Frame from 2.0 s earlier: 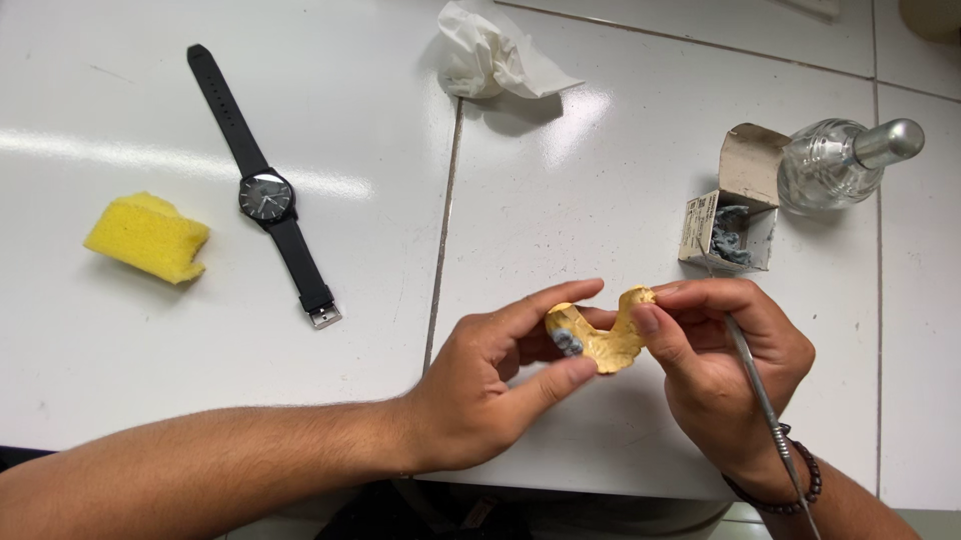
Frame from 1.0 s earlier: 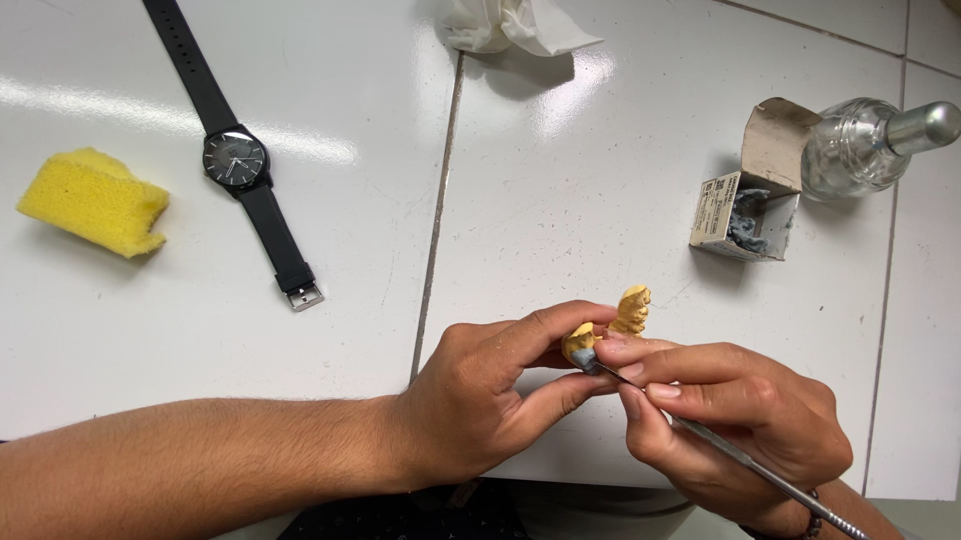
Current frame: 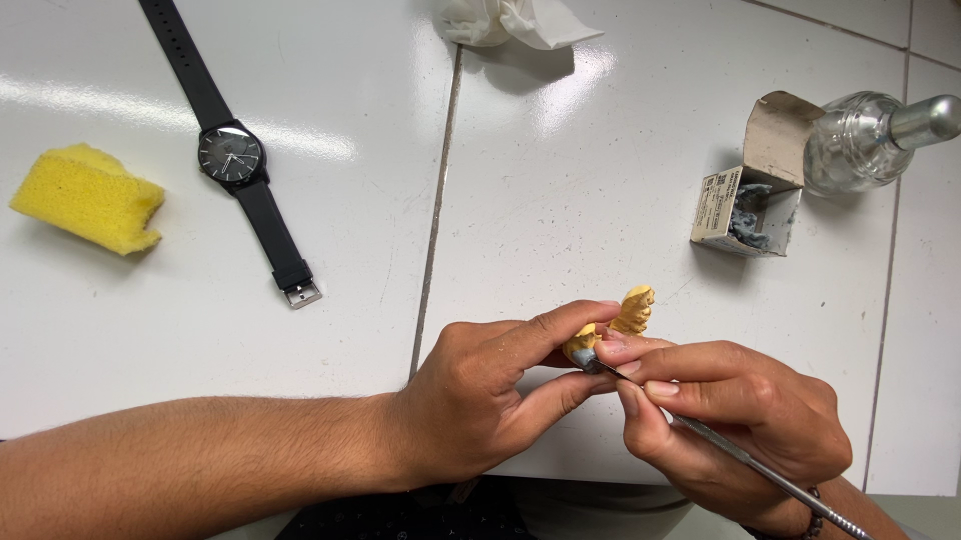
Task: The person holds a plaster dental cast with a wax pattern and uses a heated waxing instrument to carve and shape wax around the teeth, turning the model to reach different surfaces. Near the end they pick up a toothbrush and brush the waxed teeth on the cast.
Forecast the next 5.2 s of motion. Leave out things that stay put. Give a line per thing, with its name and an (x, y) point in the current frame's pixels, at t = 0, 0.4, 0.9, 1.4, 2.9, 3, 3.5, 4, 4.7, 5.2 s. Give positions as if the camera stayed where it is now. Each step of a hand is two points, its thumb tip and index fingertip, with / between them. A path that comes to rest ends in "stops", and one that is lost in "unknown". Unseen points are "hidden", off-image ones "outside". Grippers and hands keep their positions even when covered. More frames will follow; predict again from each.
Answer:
yellow dental cast with blue wax: (611, 330) (687, 374) (767, 423) (687, 406) (703, 441) (696, 445) (689, 463) (696, 460) (703, 470) (704, 464)
metal wax carving instrument: (727, 445) (808, 490) (957, 484) (949, 422) outside outside outside outside outside outside
left hand: (604, 400)/(621, 314) (672, 437)/(692, 353) (748, 470)/(755, 358) (681, 430)/(720, 367) (745, 484)/(715, 429) (737, 489)/(711, 434) (739, 509)/(712, 452) (742, 493)/(710, 449) (754, 507)/(718, 459) (763, 500)/(723, 451)
right hand: (620, 377)/(661, 382) (691, 417)/(738, 422) (871, 423)/(914, 418) outside/(864, 338) (847, 422)/(887, 404) (818, 438)/(845, 415) (830, 451)/(865, 437) (789, 501)/(839, 480) (811, 475)/(873, 471) (804, 487)/(865, 480)

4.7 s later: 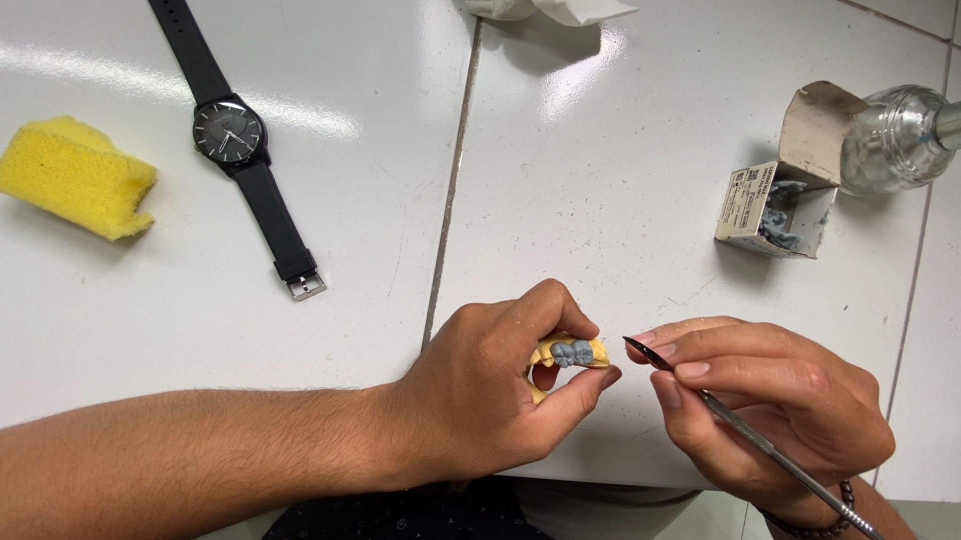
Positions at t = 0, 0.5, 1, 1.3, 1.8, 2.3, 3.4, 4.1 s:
yellow dental cast with blue wax: (565, 354) (566, 348) (579, 378) (598, 379) (610, 380) (613, 383) (612, 398) (574, 395)
metal wax carving instrument: (763, 444) (756, 443) (746, 470) (766, 477) (780, 481) (781, 482) (802, 471) (761, 479)
left hand: (601, 383)/(578, 345) (609, 377)/(583, 338) (619, 411)/(595, 367) (645, 409)/(619, 368) (642, 395)/(636, 366) (644, 401)/(638, 375) (618, 421)/(610, 397) (582, 423)/(576, 390)
right hand: (654, 360)/(691, 348) (647, 370)/(684, 355) (647, 407)/(688, 411) (671, 418)/(710, 414) (670, 407)/(716, 419) (670, 407)/(722, 427) (671, 412)/(721, 428) (628, 414)/(675, 424)

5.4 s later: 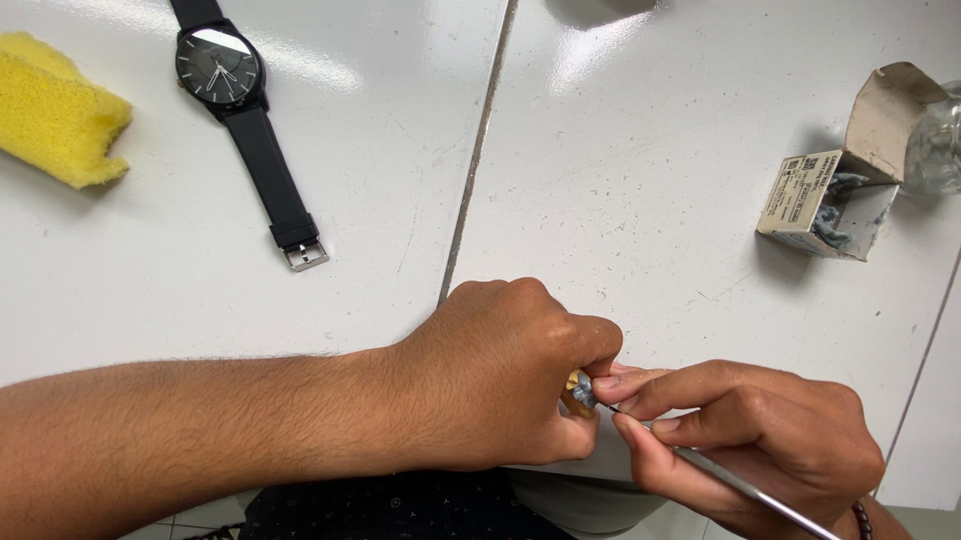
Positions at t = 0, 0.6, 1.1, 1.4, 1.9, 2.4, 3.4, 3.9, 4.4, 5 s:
yellow dental cast with blue wax: (578, 391) (562, 375) (610, 426) (607, 428) (590, 312) (597, 299) (601, 295) (585, 362) (571, 378) (558, 406)
metal wax carving instrument: (728, 477) (789, 452) (909, 422) (885, 401) (823, 416) (770, 434) (749, 430) (876, 446) (837, 454) (812, 441)
left hand: (583, 411)/(572, 387) (570, 400)/(565, 369) (638, 470)/(612, 435) (664, 481)/(622, 429) (633, 398)/(649, 288) (583, 359)/(678, 202) (590, 351)/(696, 177) (593, 469)/(711, 254) (566, 487)/(705, 283) (562, 520)/(672, 293)
right hand: (624, 415)/(661, 427) (676, 375)/(716, 379) (802, 342)/(740, 292) (878, 339)/(739, 305) (671, 345)/(698, 315) (641, 352)/(702, 345) (640, 349)/(694, 355) (748, 350)/(815, 349) (713, 364)/(774, 369) (689, 360)/(755, 363)

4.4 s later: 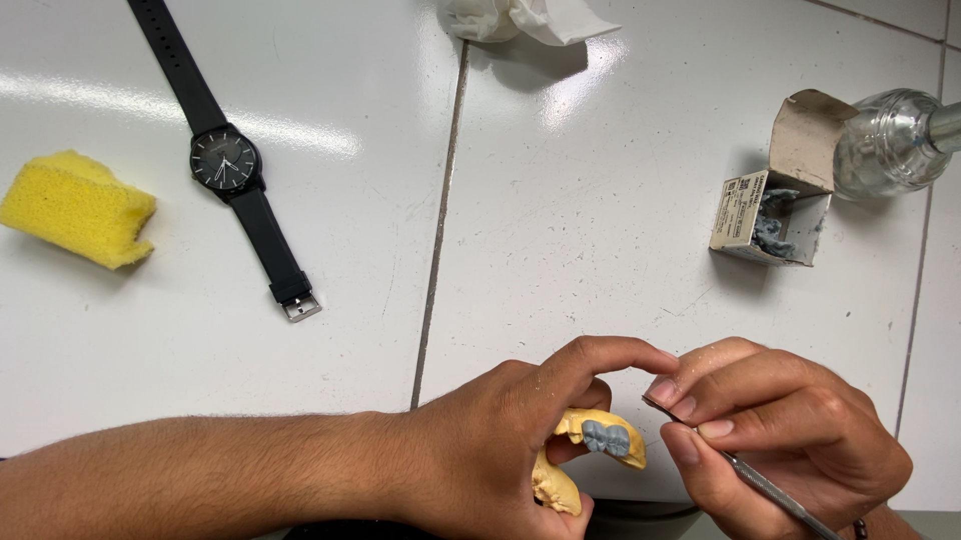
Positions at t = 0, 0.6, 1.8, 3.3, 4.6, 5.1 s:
yellow dental cast with blue wax: (578, 436) (570, 458) (523, 316) (525, 356) (513, 352) (514, 355)
metal wax carving instrument: (754, 478) (734, 471) (866, 353) (725, 500) (815, 447) (798, 462)
left hand: (583, 516)/(661, 364) (581, 539)/(639, 373) (518, 379)/(550, 298) (518, 430)/(547, 340) (508, 449)/(544, 334) (511, 446)/(546, 339)
right hand: (673, 420)/(710, 422) (656, 419)/(693, 420) (898, 262)/(734, 272) (596, 391)/(647, 409) (653, 343)/(666, 318) (649, 367)/(655, 347)

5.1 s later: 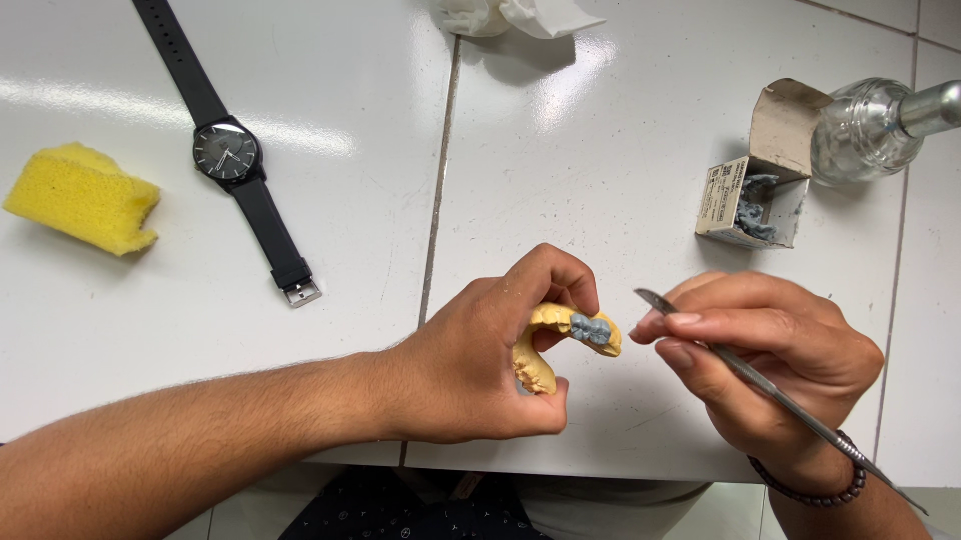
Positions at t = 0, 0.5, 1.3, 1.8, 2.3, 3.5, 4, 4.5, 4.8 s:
yellow dental cast with blue wax: (556, 326) (551, 314) (546, 311) (546, 319) (541, 314) (534, 321) (528, 329) (535, 351) (530, 344)
metal wax carving instrument: (775, 393) (810, 359) (733, 387) (735, 428) (721, 410) (674, 398) (628, 433) (686, 449) (668, 434)
left hand: (554, 398)/(582, 312) (586, 405)/(579, 300) (590, 391)/(581, 298) (581, 389)/(579, 304) (580, 388)/(576, 301) (572, 390)/(571, 309) (559, 376)/(562, 319) (573, 424)/(568, 342) (570, 426)/(570, 337)
right hand: (662, 332)/(668, 314) (735, 298)/(702, 278) (602, 343)/(640, 296) (643, 363)/(667, 349) (633, 333)/(653, 317) (575, 352)/(594, 318) (569, 382)/(571, 371) (605, 378)/(635, 367) (586, 363)/(612, 349)

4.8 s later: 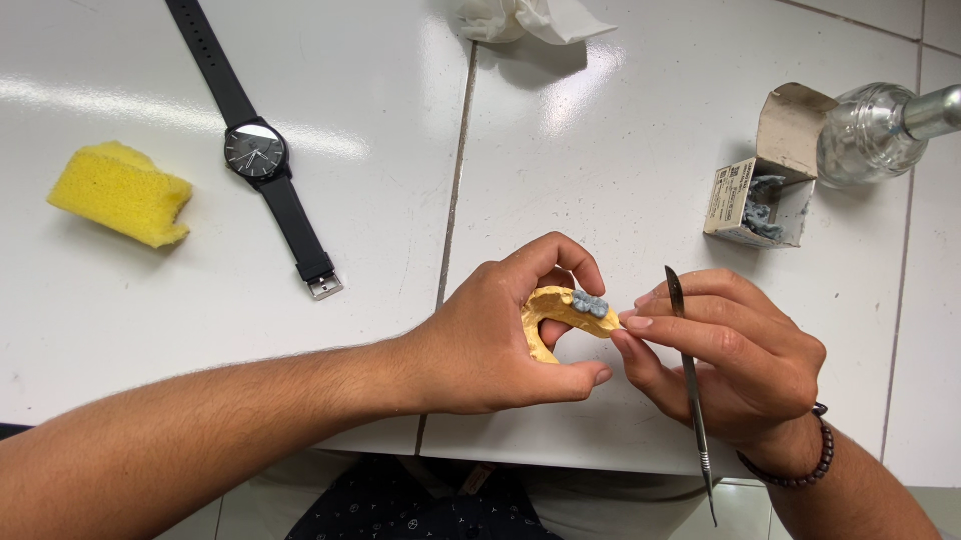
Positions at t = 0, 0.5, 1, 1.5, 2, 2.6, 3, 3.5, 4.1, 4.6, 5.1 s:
yellow dental cast with blue wax: (557, 307) (557, 306) (558, 299) (571, 319) (583, 350) (557, 358) (543, 357) (528, 323) (492, 368) (464, 259) (464, 236)
metal wax carving instrument: (691, 390) (684, 389) (760, 381) (770, 381) (774, 405) (728, 422) (717, 425) (839, 311) (835, 306) (799, 276) (730, 288)
left hand: (596, 382)/(595, 302) (593, 382)/(594, 299) (597, 389)/(614, 276) (588, 397)/(632, 286) (582, 432)/(631, 276) (557, 445)/(608, 267) (542, 445)/(598, 264) (531, 377)/(591, 295) (535, 383)/(534, 335) (519, 353)/(539, 248) (489, 306)/(497, 207)
right hand: (610, 327)/(637, 309) (604, 333)/(630, 312) (645, 324)/(671, 300) (655, 327)/(667, 311) (658, 345)/(680, 321) (606, 361)/(650, 354) (594, 362)/(632, 363) (767, 263)/(714, 241) (783, 252)/(665, 249) (863, 198)/(664, 259) (592, 245)/(597, 223)

